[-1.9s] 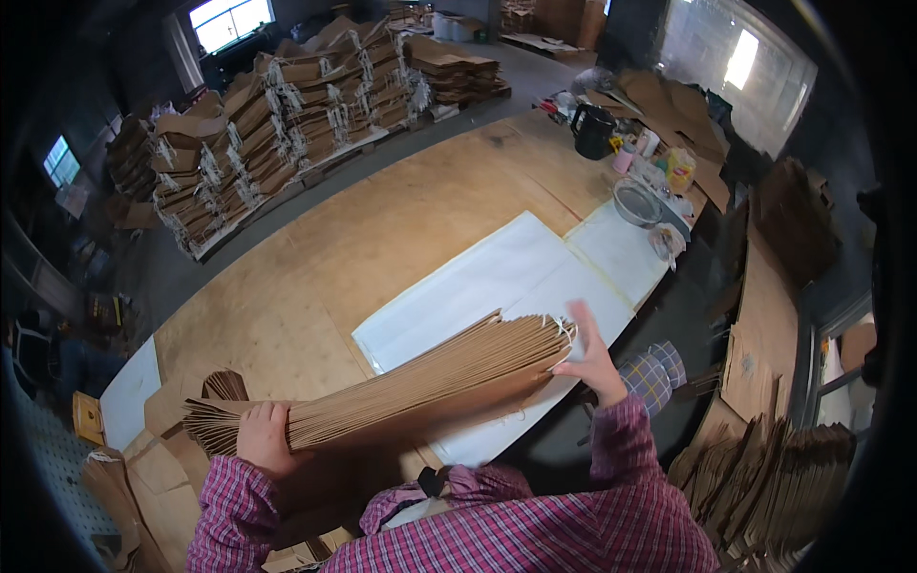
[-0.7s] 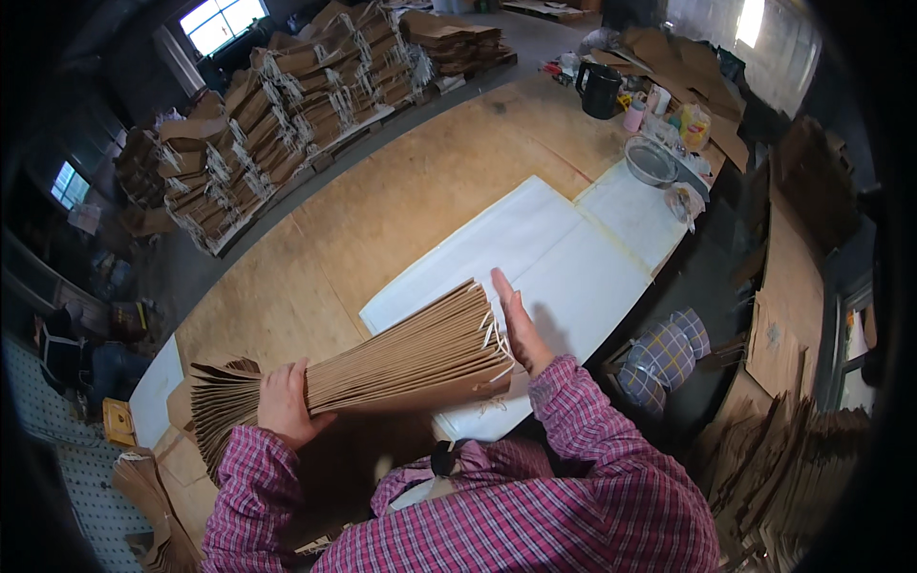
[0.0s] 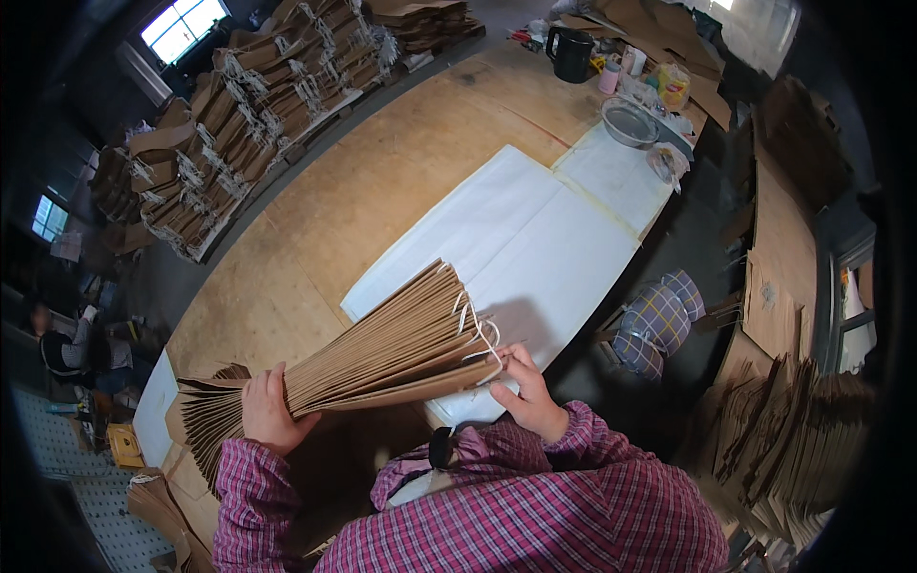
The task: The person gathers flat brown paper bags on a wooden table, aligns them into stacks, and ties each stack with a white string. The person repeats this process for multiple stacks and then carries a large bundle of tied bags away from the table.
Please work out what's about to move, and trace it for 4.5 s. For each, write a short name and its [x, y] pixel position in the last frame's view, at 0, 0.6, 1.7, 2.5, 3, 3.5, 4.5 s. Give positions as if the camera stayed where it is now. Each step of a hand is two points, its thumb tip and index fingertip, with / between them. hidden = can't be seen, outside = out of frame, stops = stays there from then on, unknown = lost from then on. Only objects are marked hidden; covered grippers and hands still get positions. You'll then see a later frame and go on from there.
left hand: [312, 416]/[281, 365] [313, 416]/[280, 364] [311, 417]/[278, 361] [310, 412]/[280, 368] [309, 411]/[279, 371] [309, 411]/[278, 368] [316, 411]/[291, 390]
right hand: [485, 390]/[483, 367] [506, 375]/[495, 366] [457, 371]/[460, 350] [478, 337]/[482, 332] [488, 371]/[479, 361] [472, 354]/[484, 349] [497, 276]/[467, 254]

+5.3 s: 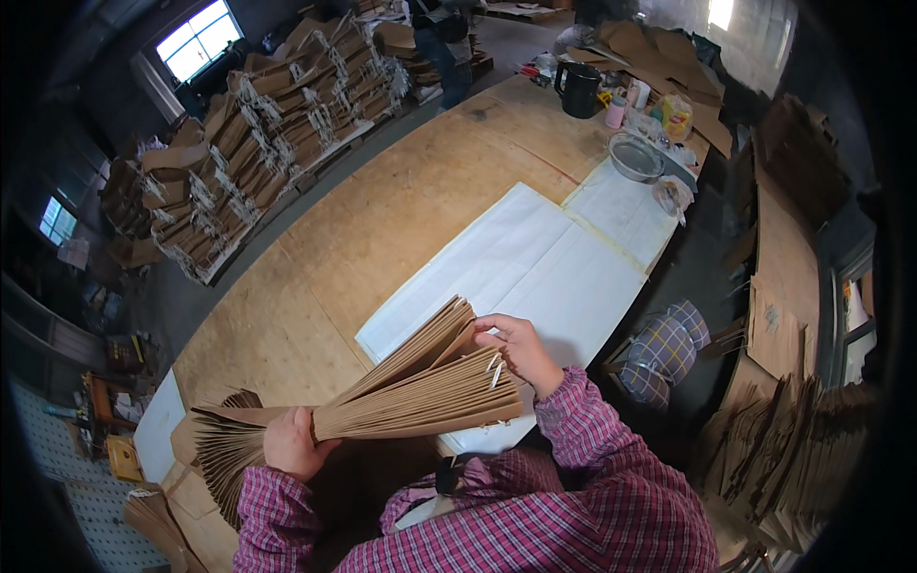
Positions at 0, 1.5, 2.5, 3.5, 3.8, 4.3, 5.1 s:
thick stack of brown paper bags: [375, 404] [375, 410] [376, 410] [373, 408] [373, 409] [363, 417] [345, 454]
left hand: [335, 442]/[312, 417] [333, 444]/[314, 416] [332, 444]/[311, 417] [335, 442]/[310, 420] [335, 442]/[310, 423] [339, 430]/[323, 422] [280, 483]/[279, 479]
right hand: [476, 336]/[473, 338] [481, 347]/[489, 342] [499, 352]/[489, 343] [470, 334]/[475, 330] [483, 328]/[485, 329] [435, 465]/[400, 383] [438, 408]/[423, 394]

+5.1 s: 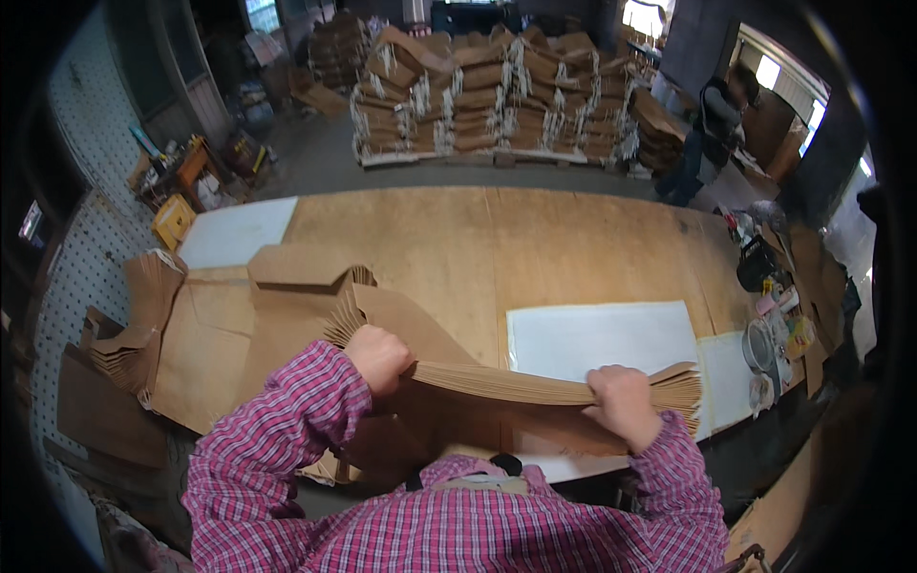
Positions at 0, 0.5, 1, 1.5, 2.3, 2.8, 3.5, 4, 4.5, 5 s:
thick stack of brown paper bags: [494, 394] [530, 401] [471, 381] [459, 387] [458, 383] [458, 388] [437, 385] stops
left hand: [394, 374]/[396, 369] [456, 383]/[463, 363] [436, 458]/[395, 409] [396, 461]/[369, 395] [375, 314]/[400, 302] [334, 385]/[351, 386] [379, 450]/[384, 442] [377, 435]/[373, 420] [380, 414]/[377, 408] [386, 397]/[384, 381]
right hand: [589, 410]/[598, 392] [610, 425]/[624, 408] [477, 392]/[483, 369] [480, 394]/[486, 370] [472, 394]/[477, 360] [473, 392]/[477, 359] [472, 391]/[473, 357] [473, 396]/[476, 357] stops

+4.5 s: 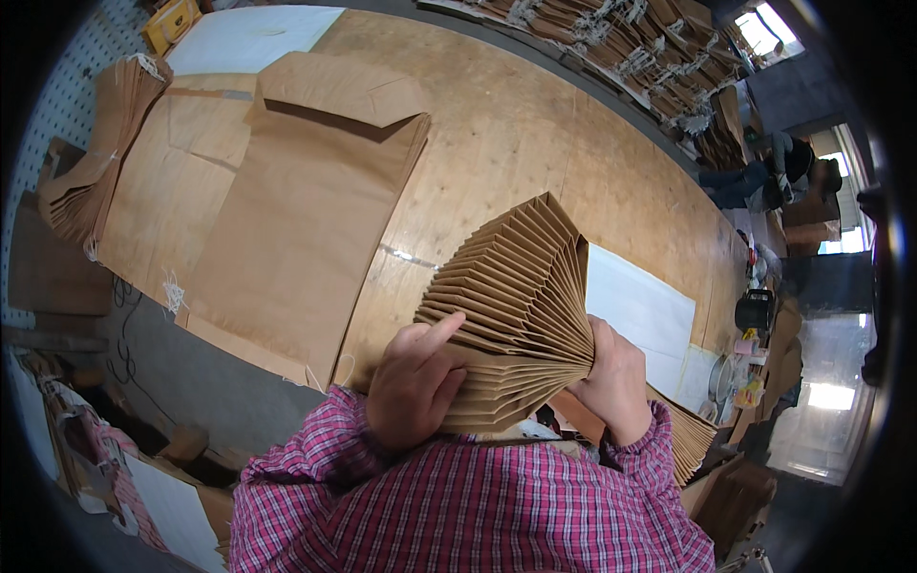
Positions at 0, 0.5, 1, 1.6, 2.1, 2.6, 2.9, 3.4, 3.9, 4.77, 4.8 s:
thick stack of brown paper bags: [542, 337] [544, 339] [548, 335] [551, 339] [553, 339] [555, 343] [560, 343] [589, 352] [606, 375] [551, 452] [551, 447]
thin bunch of flat brown paper bags: hidden hidden hidden hidden hidden hidden hidden [516, 265] [586, 295] [600, 265] [600, 265]
left hand: [458, 370]/[455, 359] [474, 348]/[474, 322] [481, 328]/[483, 303] [495, 305]/[491, 293] [505, 283]/[503, 276] [524, 263]/[532, 240] [523, 254]/[517, 247] [554, 401]/[569, 306] [558, 365]/[564, 348] [507, 444]/[484, 400] [521, 418]/[496, 380]
right hand: [561, 358]/[583, 318] [560, 365]/[583, 315] [562, 368]/[585, 319] [565, 371]/[584, 327] [564, 373]/[584, 327] [562, 378]/[584, 328] [561, 380]/[582, 330] [566, 379]/[594, 325] [614, 415]/[661, 381] [499, 477]/[502, 461] [494, 480]/[499, 463]

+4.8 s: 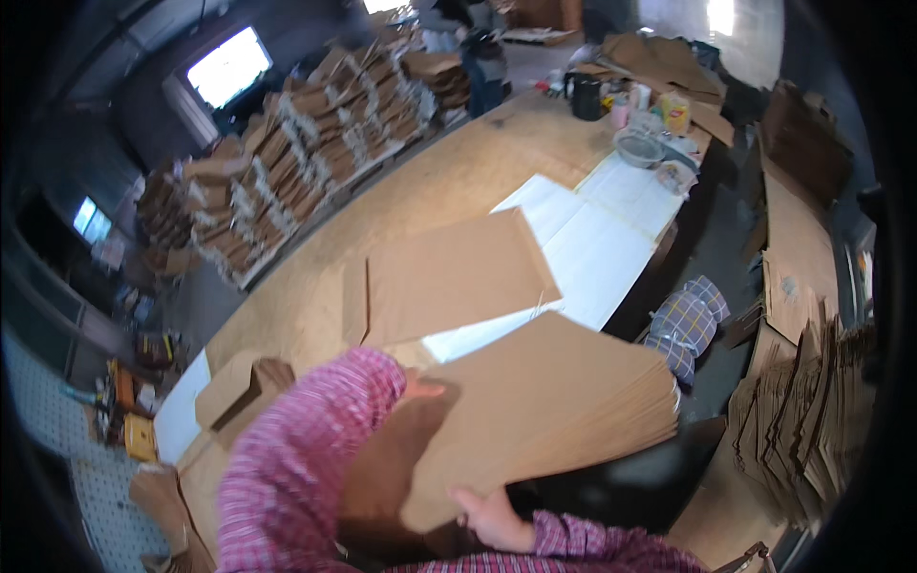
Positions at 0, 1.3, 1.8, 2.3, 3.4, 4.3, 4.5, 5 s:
thick stack of brown paper bags: [502, 415] [242, 515] outside [184, 498] [280, 464] [239, 472] [251, 466] [270, 460]
left hand: [437, 430]/[414, 427] [127, 443]/[155, 456] outside [164, 540]/[165, 531] [260, 525]/[274, 525] [204, 506]/[217, 501] [241, 509]/[249, 512] [271, 536]/[263, 529]
right hand: [447, 488]/[452, 472] [267, 540]/[270, 496] [199, 538]/[205, 521] [206, 496]/[209, 463] [347, 476]/[352, 481] [262, 451]/[276, 439] [287, 478]/[309, 471] [344, 496]/[341, 474]

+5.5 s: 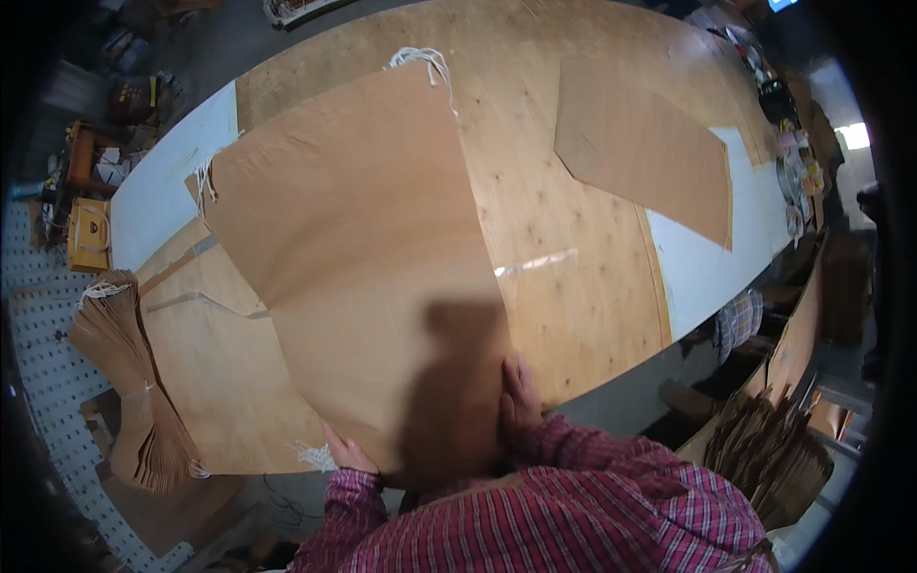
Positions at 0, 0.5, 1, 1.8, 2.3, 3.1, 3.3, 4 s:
thick stack of brown paper bags: [375, 272] [382, 281] [369, 281] [385, 288] [397, 288] [402, 281] [399, 276] [406, 282]
white plastic tying string: [527, 264] [527, 264] [527, 264] [339, 380] [439, 277] [439, 281] [464, 257] [449, 279]
left hand: [349, 440]/[323, 420] [293, 312]/[288, 322] [273, 322]/[271, 325] [226, 399]/[222, 410] [453, 265]/[457, 281] [454, 272]/[456, 273] [442, 251]/[452, 261] [466, 295]/[471, 290]
right hand: [501, 395]/[508, 360] [450, 295]/[473, 284] [464, 278]/[481, 265] [477, 274]/[475, 275] [473, 278]/[472, 275] [438, 269]/[442, 262] [439, 256]/[429, 237] [476, 281]/[469, 276]

